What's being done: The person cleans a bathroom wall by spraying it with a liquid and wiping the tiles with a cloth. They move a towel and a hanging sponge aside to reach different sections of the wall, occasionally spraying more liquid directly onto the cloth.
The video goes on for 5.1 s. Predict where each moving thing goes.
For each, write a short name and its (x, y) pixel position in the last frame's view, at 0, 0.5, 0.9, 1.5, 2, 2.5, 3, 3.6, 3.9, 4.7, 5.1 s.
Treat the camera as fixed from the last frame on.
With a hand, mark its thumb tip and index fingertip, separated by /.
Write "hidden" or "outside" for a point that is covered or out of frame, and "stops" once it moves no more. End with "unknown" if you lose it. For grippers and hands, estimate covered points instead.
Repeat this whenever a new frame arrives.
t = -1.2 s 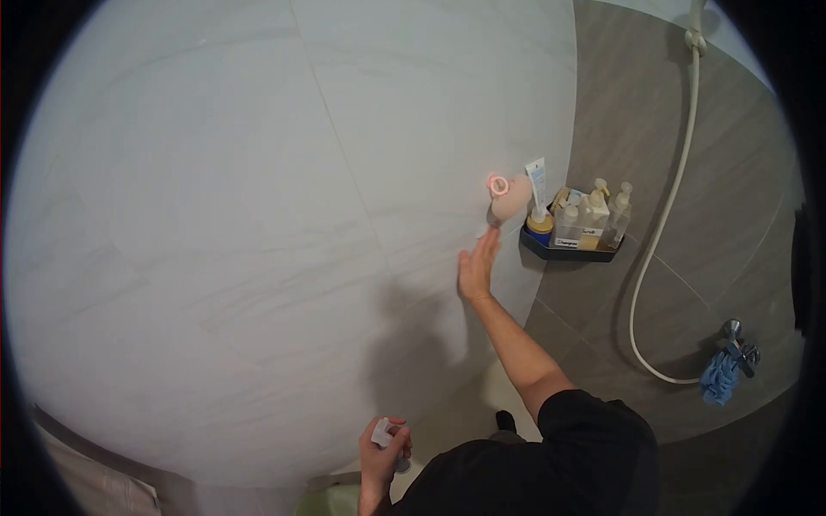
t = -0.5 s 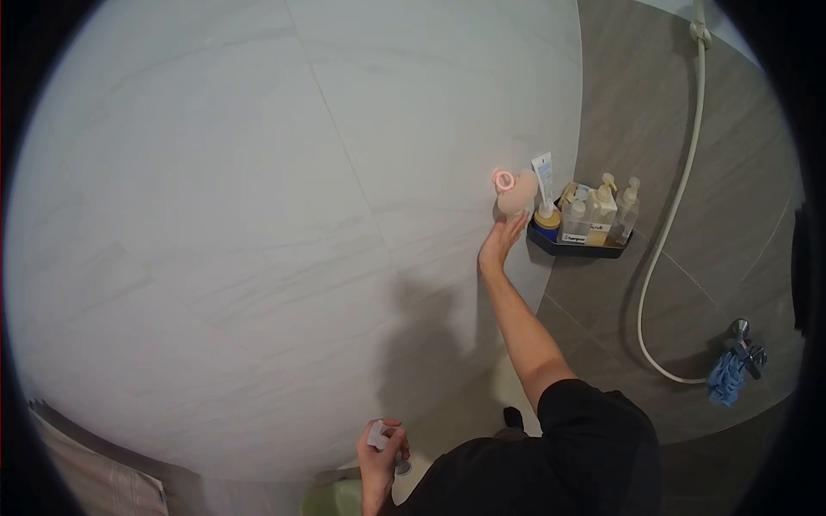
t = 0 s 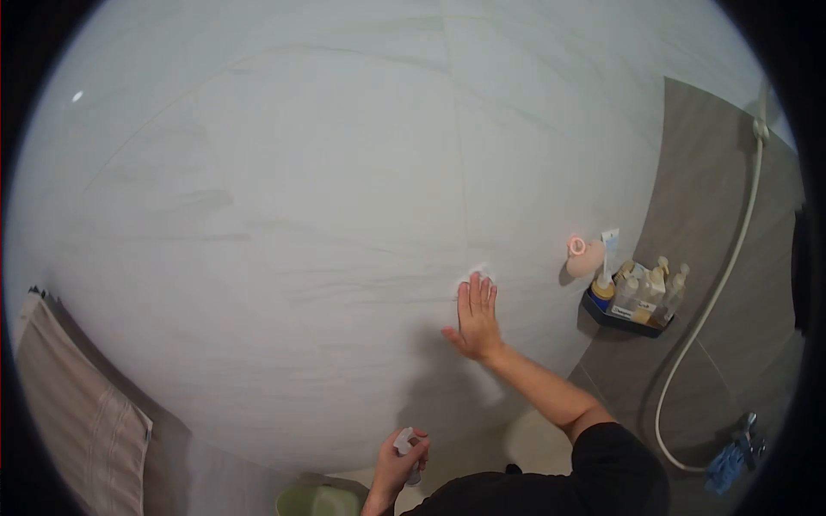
small white spray bottle: (407, 449) (404, 453) (404, 456) (404, 458) (402, 455) (397, 458) (404, 456) (406, 463) (403, 457) (416, 412) (407, 429)
white wiping cloth: (476, 276) (445, 256) (415, 237) (396, 105) (335, 134) (364, 257) (438, 277) (507, 294) (531, 301) (590, 486) (569, 449)
left hand: (427, 441)/(424, 437) (423, 445)/(419, 440) (422, 447)/(419, 443) (423, 450)/(420, 446) (420, 446)/(419, 442) (416, 449)/(413, 447) (422, 447)/(420, 444) (425, 454)/(421, 450) (421, 449)/(418, 445) (428, 412)/(425, 405) (424, 423)/(419, 416)
right hand: (452, 314)/(480, 277) (389, 5)/outside (418, 307)/(402, 264) (397, 181)/(377, 130) (358, 229)/(328, 167) (395, 308)/(362, 277) (274, 190)/(261, 120) (446, 354)/(444, 331) (518, 317)/(534, 294) (592, 481)/(593, 475) (576, 443)/(572, 441)

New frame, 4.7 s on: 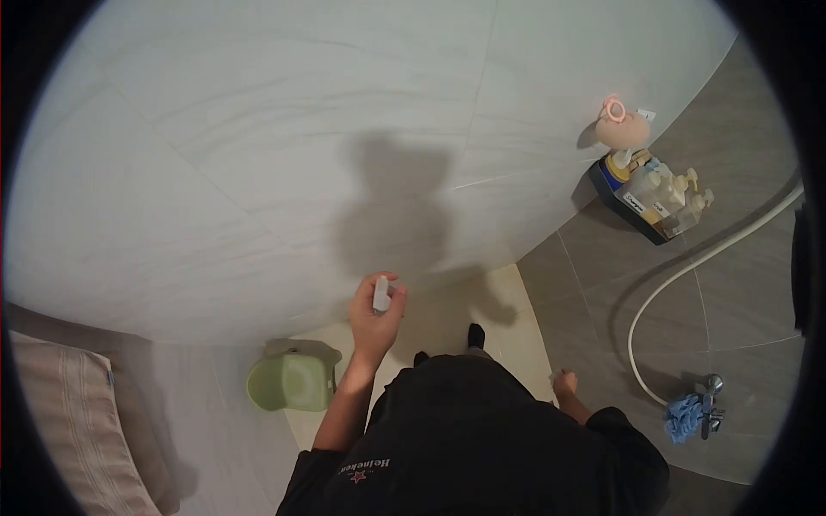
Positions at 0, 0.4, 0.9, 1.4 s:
small white spray bottle: (382, 295) (371, 313) (375, 326) (376, 332)
white wiping cloth: (558, 378) (543, 332) (540, 287) (534, 298)
left hand: (398, 295)/(394, 286) (392, 305)/(385, 295) (393, 317)/(385, 308) (393, 323)/(387, 314)
right hand: (561, 373)/(561, 365) (551, 327)/(546, 323) (551, 282)/(542, 275) (546, 291)/(537, 284)

